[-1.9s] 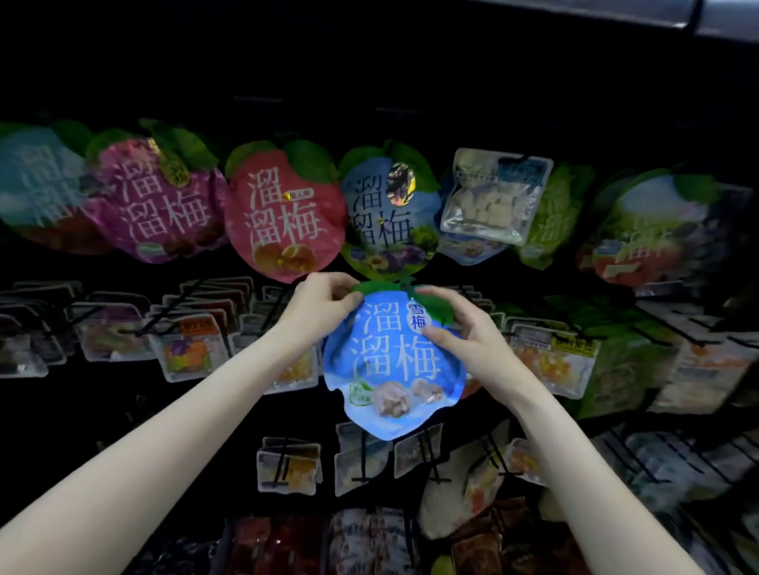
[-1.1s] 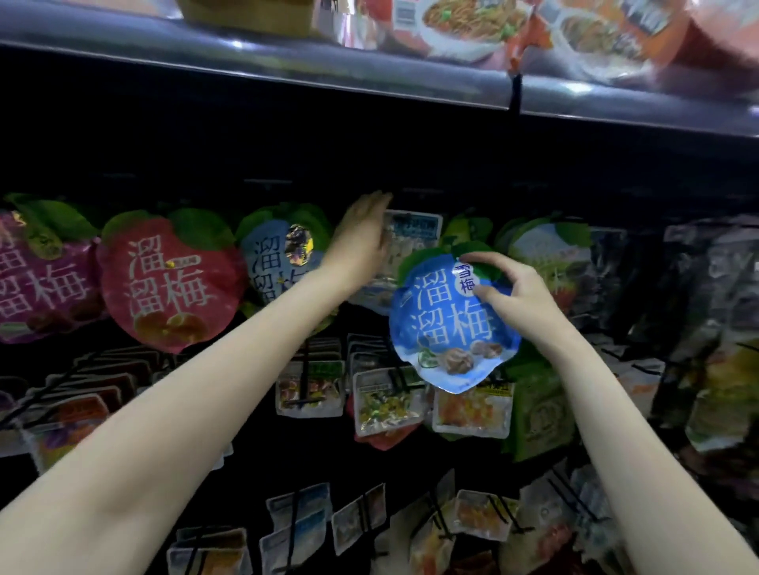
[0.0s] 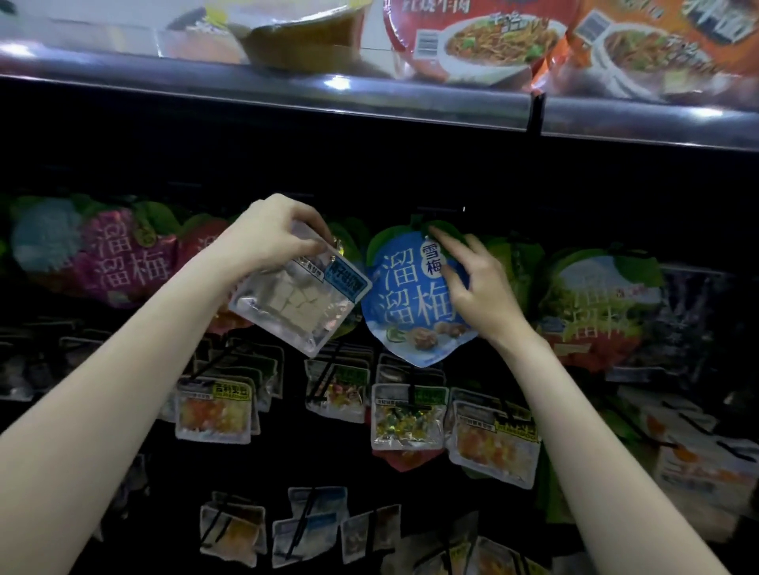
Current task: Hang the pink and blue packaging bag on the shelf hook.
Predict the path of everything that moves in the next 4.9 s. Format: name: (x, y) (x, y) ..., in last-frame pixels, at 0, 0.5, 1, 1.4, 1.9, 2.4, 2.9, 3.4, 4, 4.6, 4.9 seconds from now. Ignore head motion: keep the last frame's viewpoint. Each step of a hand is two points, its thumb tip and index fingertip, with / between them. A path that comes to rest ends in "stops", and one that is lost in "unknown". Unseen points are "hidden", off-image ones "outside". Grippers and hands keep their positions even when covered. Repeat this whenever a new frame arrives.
blue-label packet of white cubes: (300, 293) (332, 306) (349, 307) (323, 381) outside (303, 570) (310, 563) (305, 552) stops
green-label packet of green and gold candies: (408, 417) (408, 417) (408, 417) (408, 417) (408, 417) (408, 417) (408, 417) (408, 417) (406, 415) (356, 472) (281, 462)
left hand: (325, 242)/(333, 242) (350, 253)/(354, 252) (360, 259)/(365, 260) (327, 331)/(330, 333) (227, 545)/(234, 548) (258, 568)/(277, 531) outside/(287, 526) (280, 528)/(296, 500) (385, 431)/(370, 397) (337, 454)/(342, 442) (269, 432)/(273, 424)
right hand: (442, 262)/(431, 228) (447, 258)/(432, 221) (444, 269)/(439, 235) (367, 336)/(369, 307) outside (313, 541)/(316, 538) (324, 535)/(324, 527) (385, 558)/(384, 531) (411, 431)/(447, 406) (370, 474)/(374, 444) (341, 410)/(363, 379)

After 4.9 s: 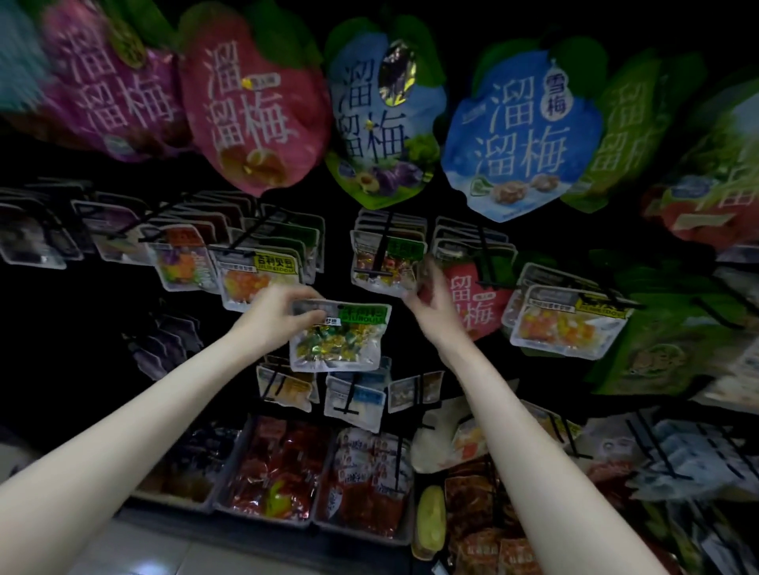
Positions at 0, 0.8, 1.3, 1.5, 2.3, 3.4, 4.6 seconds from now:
green-label packet of green and gold candies: (339, 337) (325, 325) (318, 344) (313, 350) (248, 374) (183, 355) (231, 303)
green-label packet of red and gold candies: (387, 263) (364, 267) (378, 277) (376, 285) (292, 340) (232, 335) hidden
yellow-label jelly bean packet: (255, 276) (255, 276) (255, 276) (255, 276) (255, 276) (324, 350) (340, 336)
left hand: (327, 308)/(329, 300) (315, 296)/(314, 286) (309, 312)/(310, 306) (305, 317)/(305, 303) (248, 330)/(242, 326) (189, 312)/(182, 309) (225, 266)/(224, 246)
right hand: (401, 287)/(423, 254) (383, 304)/(376, 281) (400, 274)/(404, 275) (408, 277)/(416, 266) (312, 334)/(309, 328) (311, 316)/(312, 311) (334, 301)/(317, 284)

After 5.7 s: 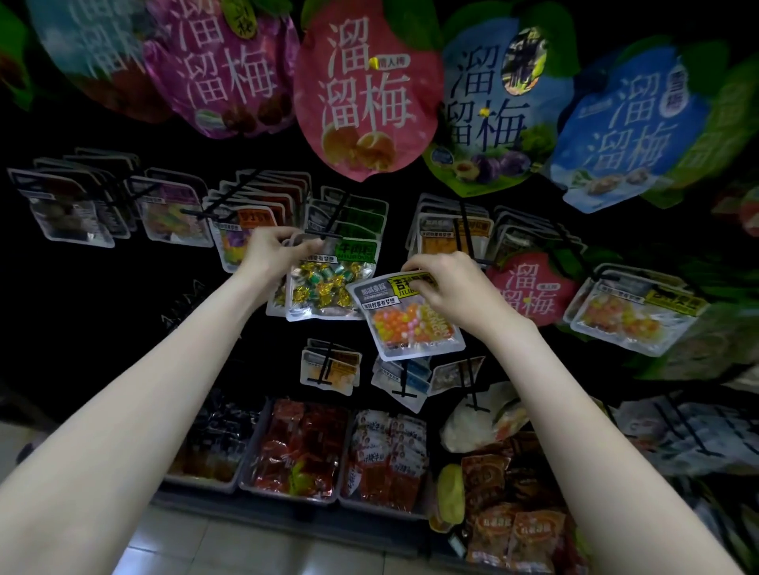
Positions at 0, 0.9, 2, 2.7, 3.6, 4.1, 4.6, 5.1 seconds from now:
green-label packet of green and gold candies: (331, 280) (329, 253) hidden hidden hidden hidden hidden hidden
green-label packet of red and gold candies: hidden (241, 327) (305, 271) (336, 258) stops
yellow-label jelly bean packet: (407, 315) (357, 320) (351, 283) (385, 304) (483, 306) (490, 309) (508, 339) (450, 295)
orange-label packet of yellow cubes: (453, 241) (453, 241) (453, 241) (453, 241) (459, 241) (469, 244) (429, 304) (355, 309)
left hand: (325, 241)/(311, 251) (257, 261)/(249, 274) (321, 244)/(322, 244) (290, 259)/(285, 246) (431, 239)/(428, 207) (441, 231)/(437, 219) (433, 273)/(438, 270) (358, 272)/(364, 268)
right hand: (412, 278)/(400, 268) (356, 287)/(346, 274) (360, 241)/(355, 240) (395, 270)/(393, 263) (504, 269)/(501, 261) (515, 273)/(506, 265) (519, 298)/(514, 292) (478, 257)/(485, 258)

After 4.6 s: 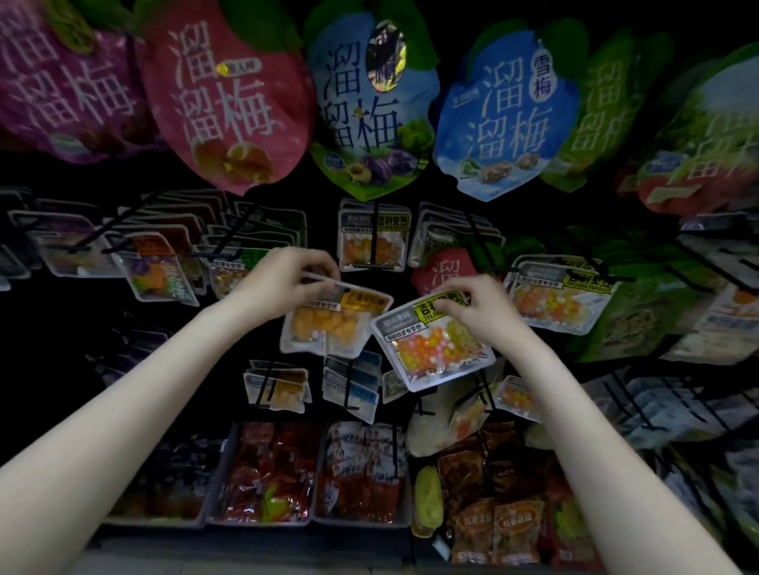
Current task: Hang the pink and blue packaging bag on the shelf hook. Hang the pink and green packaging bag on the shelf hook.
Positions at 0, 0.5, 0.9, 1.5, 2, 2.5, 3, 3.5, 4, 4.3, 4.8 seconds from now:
yellow-label jelly bean packet: (434, 340) (373, 302) (380, 305) (408, 326) (463, 335) (386, 289) (380, 291) (374, 283) stops
yellow-label jelly bean packet: hidden hidden hidden (376, 291) (385, 294) (351, 256) (342, 268) (342, 268) (342, 268) hidden hidden
orange-label packet of yellow cubes: (336, 317) (254, 332) (267, 331) (339, 351) (339, 343) (315, 340) (307, 352) (283, 423) (283, 420) (275, 418) (266, 406)
left hand: (337, 283)/(341, 280) (255, 291)/(262, 286) (269, 290)/(275, 282) (345, 324)/(376, 268) (343, 312)/(368, 263) (312, 309)/(335, 256) (305, 319)/(329, 259) (277, 393)/(284, 391) (214, 436)/(226, 427) (202, 444)/(218, 429) (233, 408)/(246, 389)
right hand: (432, 299)/(429, 293) (384, 261)/(399, 260) (383, 259)/(404, 258) (389, 291)/(400, 286) (446, 302)/(447, 302) (391, 263)/(391, 264) (396, 258)/(396, 249) (307, 391)/(307, 387) (294, 400)/(287, 401) (292, 399)/(286, 404) (331, 394)/(331, 371)

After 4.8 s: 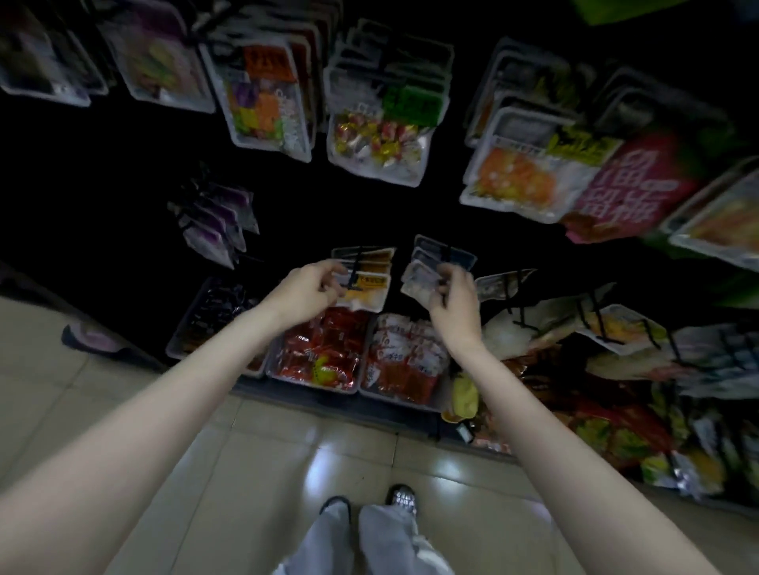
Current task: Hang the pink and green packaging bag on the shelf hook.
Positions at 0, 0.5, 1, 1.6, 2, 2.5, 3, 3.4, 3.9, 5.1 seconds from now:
yellow-label jelly bean packet: outside outside outside (617, 274) (527, 199) (535, 146) (535, 146) (535, 146) (535, 146) hidden
yellow-label jelly bean packet: hidden hidden outside outside outside outside outside outside (650, 286) (527, 149)
left hand: (336, 287)/(347, 270) (587, 246)/(613, 213) (724, 252)/(737, 207) (634, 217)/(638, 221) (530, 136)/(538, 124) (496, 152)/(495, 109) (662, 215)/(678, 173) (696, 234)/(700, 177) (651, 234)/(654, 240) (489, 155)/(480, 98)
right hand: (436, 290)/(437, 265) outside outside (696, 226)/(676, 215) (618, 179)/(592, 127) (576, 187)/(588, 116) outside outside (723, 251)/(737, 241) (579, 189)/(586, 131)

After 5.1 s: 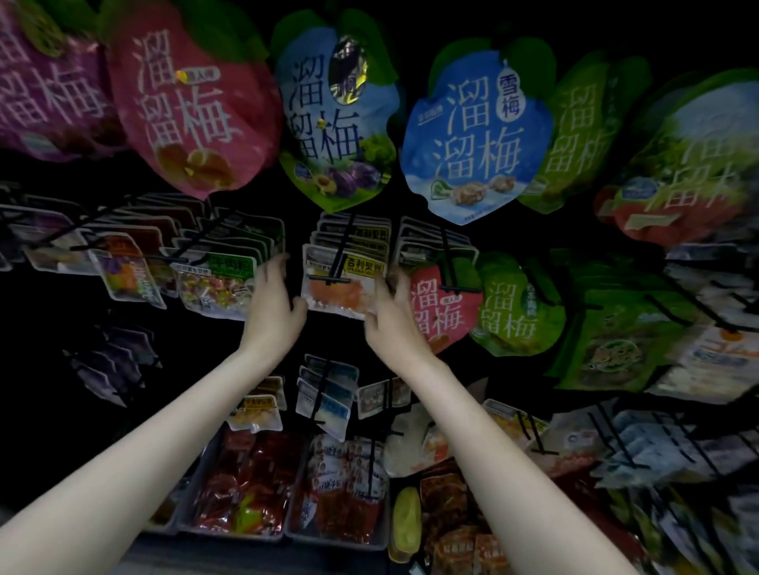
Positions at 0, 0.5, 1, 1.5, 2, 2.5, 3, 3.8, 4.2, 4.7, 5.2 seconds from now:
pink and green plum snack bag: (441, 303) (429, 303) (437, 357) (374, 301) (143, 108) (165, 96) (146, 104) (156, 93) (167, 102) (168, 81) (192, 99)
left hand: (298, 292)/(285, 254) (347, 325)/(352, 295) (380, 354)/(372, 303) (364, 320)/(323, 224) (132, 108)/outside (153, 70)/outside (92, 42)/outside (117, 28)/outside (126, 25)/outside (165, 114)/(175, 56) (349, 273)/(365, 243)
right hand: (370, 310)/(369, 269) (445, 295)/(467, 268) (447, 337)/(445, 311) (406, 239)/(407, 196) (143, 43)/outside (177, 46)/outside (181, 15)/outside (201, 8)/outside (213, 24)/outside (239, 108)/(232, 62) (518, 278)/(500, 255)

